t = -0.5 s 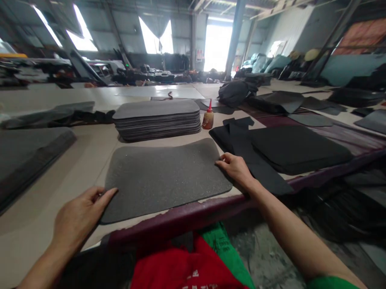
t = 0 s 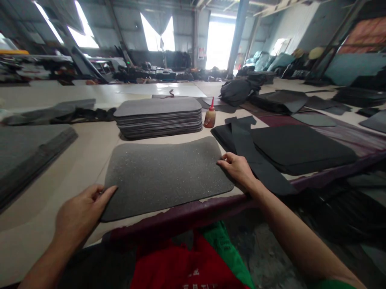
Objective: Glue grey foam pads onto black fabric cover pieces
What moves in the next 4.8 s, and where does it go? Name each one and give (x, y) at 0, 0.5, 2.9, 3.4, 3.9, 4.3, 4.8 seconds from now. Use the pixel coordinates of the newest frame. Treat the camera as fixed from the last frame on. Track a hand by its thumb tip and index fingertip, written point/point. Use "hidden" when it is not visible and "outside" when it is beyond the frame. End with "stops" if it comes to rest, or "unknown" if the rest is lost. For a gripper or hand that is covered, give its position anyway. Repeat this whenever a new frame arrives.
left hand: (112, 189)/(106, 194) (111, 189)/(106, 195) (97, 187)/(98, 183) (201, 171)/(195, 162) (172, 174)/(159, 161) (141, 181)/(128, 170) (120, 182)/(114, 177)

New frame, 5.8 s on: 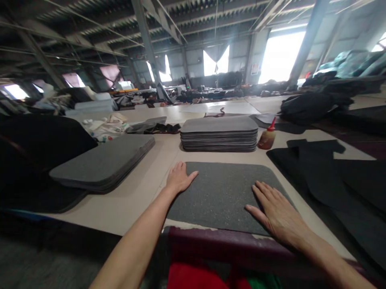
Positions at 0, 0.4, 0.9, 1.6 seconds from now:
grey foam pad: (222, 193) (222, 193) (222, 193) (218, 169)
left hand: (196, 172)/(185, 164) (189, 170)/(180, 165) (189, 239)/(193, 207) unknown
right hand: (248, 208)/(252, 187) (250, 202)/(261, 186) (263, 242)/(261, 205) (294, 165)/(273, 161)

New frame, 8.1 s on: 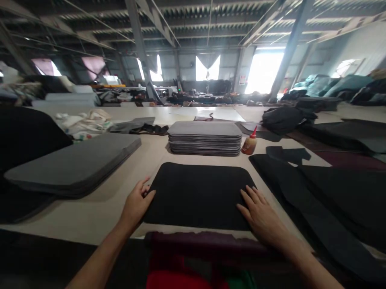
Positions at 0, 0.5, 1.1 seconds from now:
right hand: (240, 208)/(237, 199) (233, 204)/(235, 190) (239, 200)/(238, 188)

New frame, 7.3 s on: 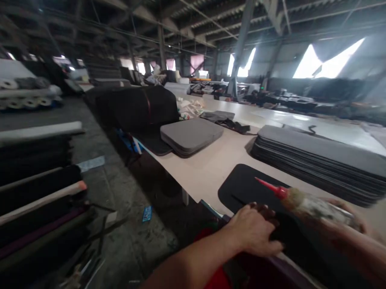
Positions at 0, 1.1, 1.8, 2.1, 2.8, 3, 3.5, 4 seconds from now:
glue bottle with red nozzle: hidden (258, 201) (258, 189) (258, 177) (278, 162) (297, 170) outside outside
left hand: (289, 250)/(279, 227) (287, 247)/(287, 218) (286, 247)/(279, 227) (287, 248)/(277, 226) (283, 246)/(280, 223) (281, 241)/(277, 220) (261, 210)/(262, 199) (258, 211)/(254, 181)

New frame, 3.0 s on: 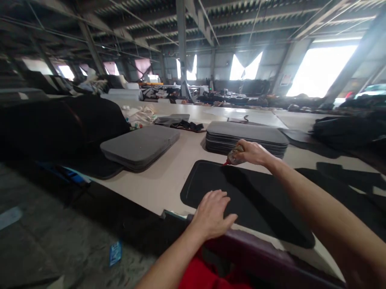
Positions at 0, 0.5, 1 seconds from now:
glue bottle with red nozzle: (236, 154) (294, 168) (319, 179)
left hand: (235, 216)/(230, 199) (219, 197)/(219, 186) (218, 198)/(212, 173)
right hand: (235, 154)/(238, 150) (296, 168)/(300, 164) (318, 178)/(323, 174)

